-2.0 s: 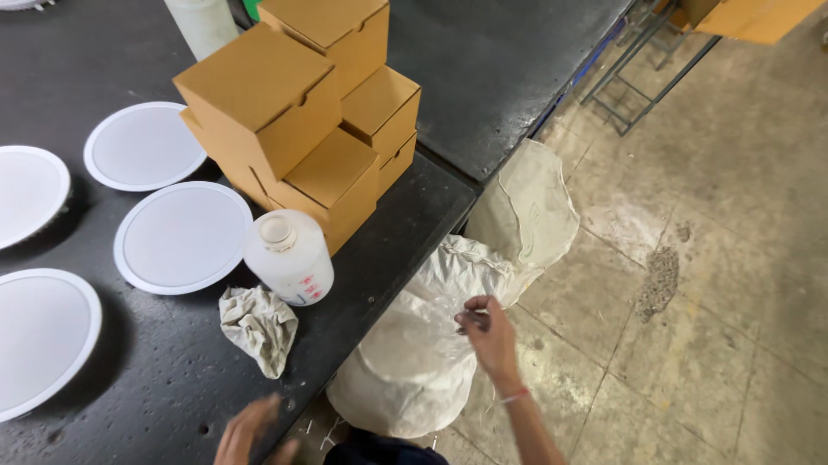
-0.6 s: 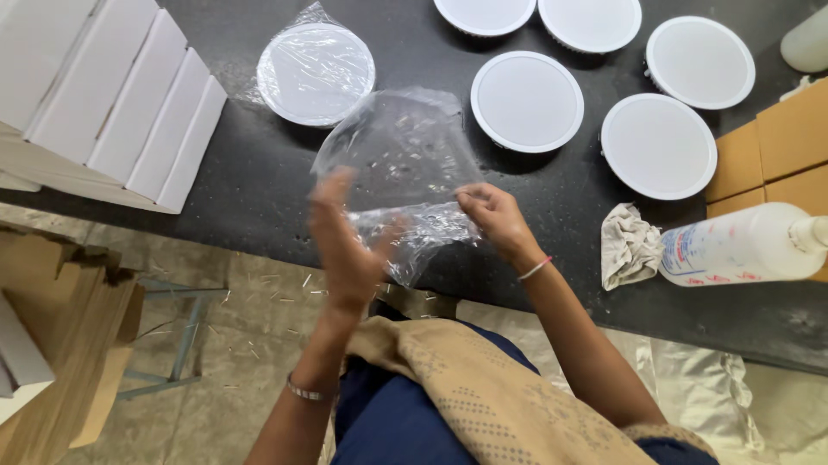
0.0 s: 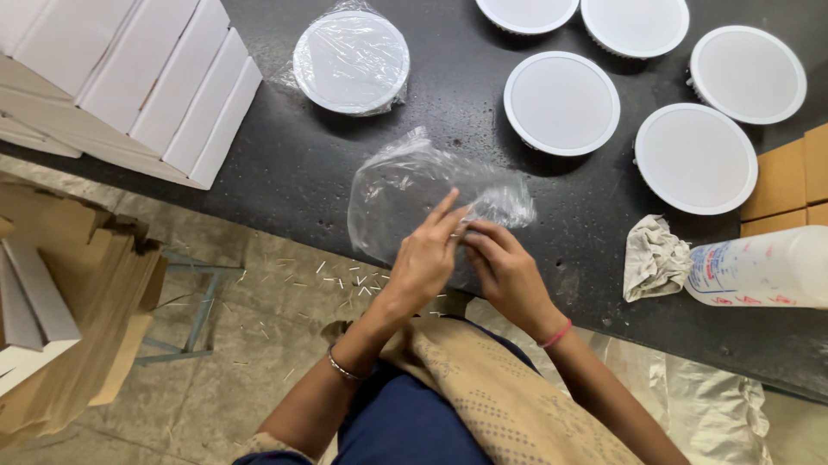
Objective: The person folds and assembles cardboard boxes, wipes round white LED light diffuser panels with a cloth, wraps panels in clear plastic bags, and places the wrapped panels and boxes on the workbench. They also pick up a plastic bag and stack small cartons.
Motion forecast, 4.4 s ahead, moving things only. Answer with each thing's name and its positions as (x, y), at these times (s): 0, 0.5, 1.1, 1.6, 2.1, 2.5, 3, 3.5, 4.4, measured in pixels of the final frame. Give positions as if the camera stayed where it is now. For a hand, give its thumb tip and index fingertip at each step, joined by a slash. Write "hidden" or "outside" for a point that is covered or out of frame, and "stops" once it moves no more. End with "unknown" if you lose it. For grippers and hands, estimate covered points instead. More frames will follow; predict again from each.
clear plastic bag: (427, 196) (460, 208) (471, 217) (409, 215) (410, 203) (407, 194) (402, 183) (414, 177) (500, 218)
round white LED panel: (561, 103) (561, 103) (561, 103) (561, 103) (561, 103) (561, 100) (564, 227) (519, 242) (502, 223)
left hand: (459, 229)/(465, 207) (520, 276)/(532, 247) (391, 192)/(386, 187) (403, 178)/(402, 155) (433, 182)/(423, 144) (476, 266)/(474, 201) (482, 184)/(472, 164) (522, 228)/(516, 194) (589, 282)/(594, 246)
right hand: (469, 253)/(465, 238) (447, 232)/(434, 204) (431, 225)/(445, 163) (426, 242)/(435, 187) (495, 267)/(497, 231) (554, 147)/(551, 115) (645, 224)/(639, 222) (555, 292)/(549, 268) (549, 278)/(537, 250)

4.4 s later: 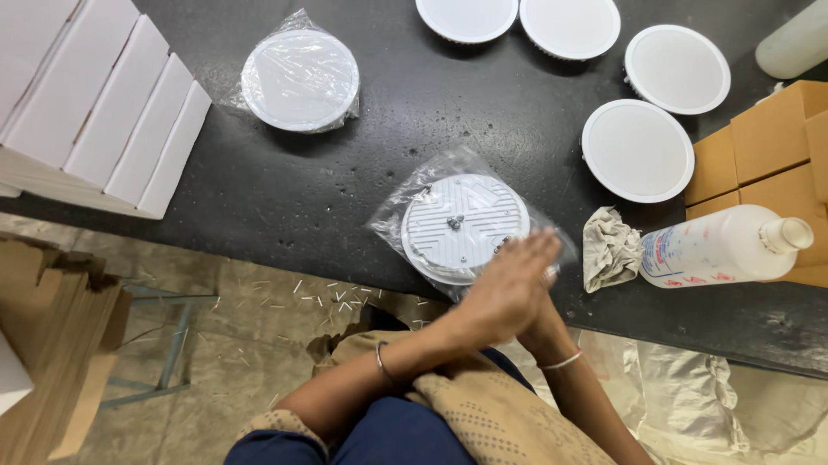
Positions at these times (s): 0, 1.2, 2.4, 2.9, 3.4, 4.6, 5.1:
clear plastic bag: (463, 222) (457, 244) (436, 239) (429, 240) (423, 170) (339, 41) (339, 41)
round white LED panel: (464, 227) (446, 264) (428, 248) (425, 248) (422, 170) (336, 38) (336, 38)
left hand: (550, 277)/(553, 241) (436, 223)/(437, 214) (464, 196)/(444, 186) (417, 190)/(430, 189) (303, 141)/(292, 122) (319, 67)/(299, 65) (359, 149)/(314, 118)
right hand: (516, 277)/(503, 250) (476, 222)/(465, 208) (455, 188)/(450, 181) (447, 181)/(447, 183) (442, 125)/(459, 108) (378, 276)/(371, 267) (436, 354)/(434, 343)

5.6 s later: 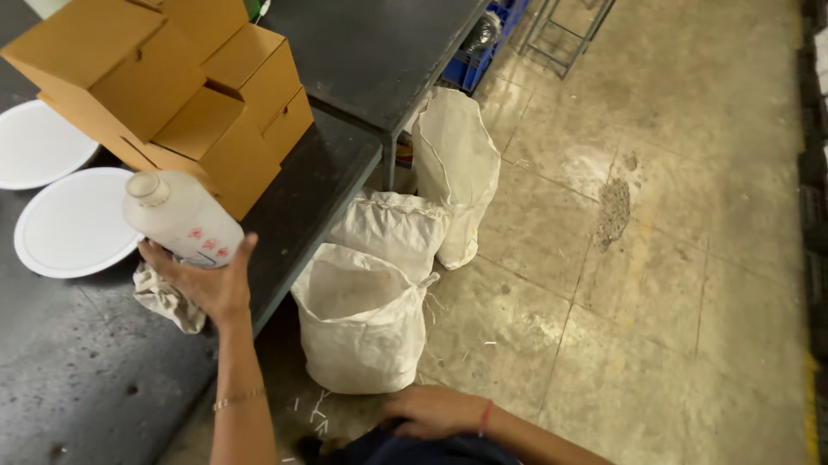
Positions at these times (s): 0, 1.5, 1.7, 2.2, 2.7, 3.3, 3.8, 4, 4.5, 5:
white plastic bottle: (185, 220) (129, 250) stops
stack of small brown cartons: (175, 97) (177, 123) (180, 124) (223, 159) (218, 141) (343, 35) (384, 15) (402, 4) outside outside
left hand: (255, 237)/(141, 243) (129, 198)/(153, 186) (137, 203)/(156, 191) (209, 253)/(230, 238) (194, 225)/(211, 214) (345, 92)/(348, 94) (374, 54)/(375, 62) (395, 35)/(395, 46) outside outside
right hand: (400, 437)/(387, 425) (234, 78)/(215, 96) (239, 82)/(220, 99) (299, 103)/(281, 117) (321, 87)/(302, 96) outside outside outside outside outside

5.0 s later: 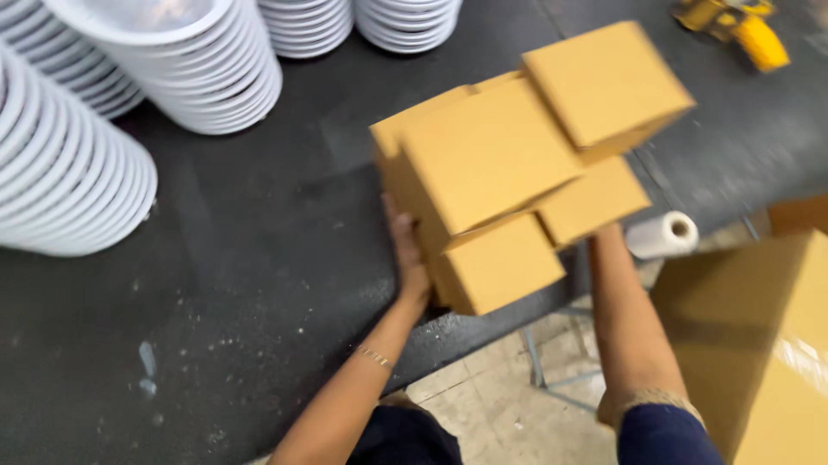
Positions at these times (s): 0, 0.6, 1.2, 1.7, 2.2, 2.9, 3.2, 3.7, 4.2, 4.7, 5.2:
stack of small brown cartons: (517, 168) (538, 151) hidden hidden hidden hidden hidden hidden hidden hidden hidden
left hand: (402, 220)/(388, 196) (341, 257)/(339, 235) outside/(227, 450) outside outside outside outside outside unknown
right hand: (598, 158)/(590, 152) (596, 116)/(593, 111) unknown

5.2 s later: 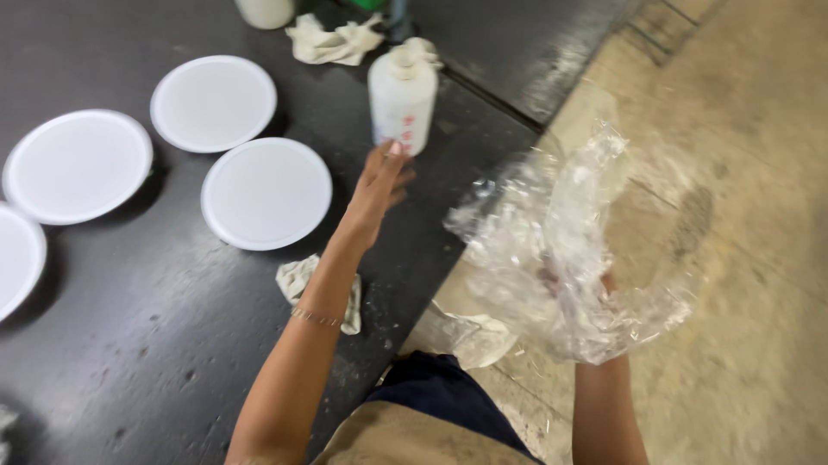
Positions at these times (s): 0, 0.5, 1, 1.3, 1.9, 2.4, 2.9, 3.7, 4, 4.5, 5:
clear plastic bag: (550, 258) (254, 312) (139, 406) (109, 441) outside outside (206, 432) outside outside outside outside
clear plastic bag: (595, 213) (273, 214) (181, 312) stops
left hand: (394, 159)/(388, 146) (183, 321)/(188, 310) (41, 459)/(55, 431) outside outside outside/(68, 440) outside/(238, 443) outside outside (229, 443)/(155, 439) (256, 422)/(196, 428)
right hand: (567, 265)/(562, 263) (284, 277)/(276, 271) (236, 366)/(219, 341) (190, 342)/(174, 299) outside (181, 407)/(155, 400) outside/(104, 431) outside/(205, 414) outside (315, 295)/(296, 284) (326, 170)/(303, 171)

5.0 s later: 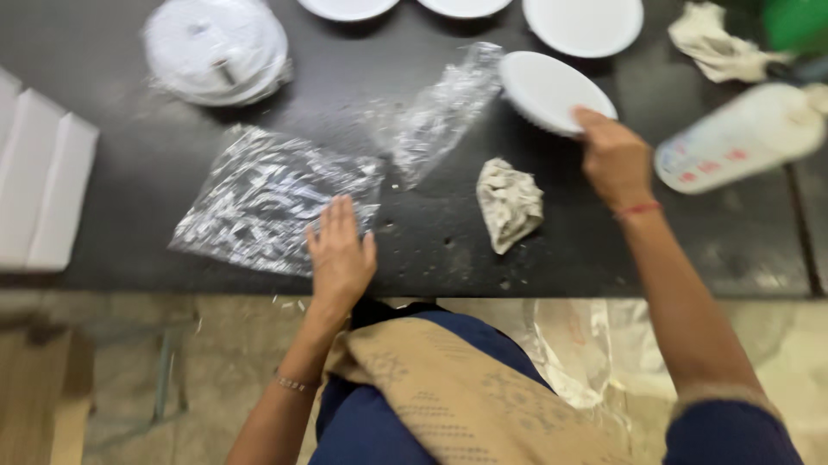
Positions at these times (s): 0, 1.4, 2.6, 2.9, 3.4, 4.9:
round white LED panel: (556, 94) (346, 229) (337, 242) (342, 246) (338, 232) (340, 237)
clear plastic bag: (278, 203) (246, 200) (349, 217) (357, 227) (349, 219) (348, 233)
left hand: (368, 235)/(342, 197) (358, 237)/(355, 201) (317, 214)/(320, 196) (330, 197)/(323, 183) (405, 232)/(360, 184) (232, 105)/(218, 91)
right hand: (597, 133)/(582, 117) (414, 216)/(402, 212) (378, 180)/(371, 167) (383, 203)/(372, 189) (371, 179)/(364, 167) (362, 225)/(367, 201)

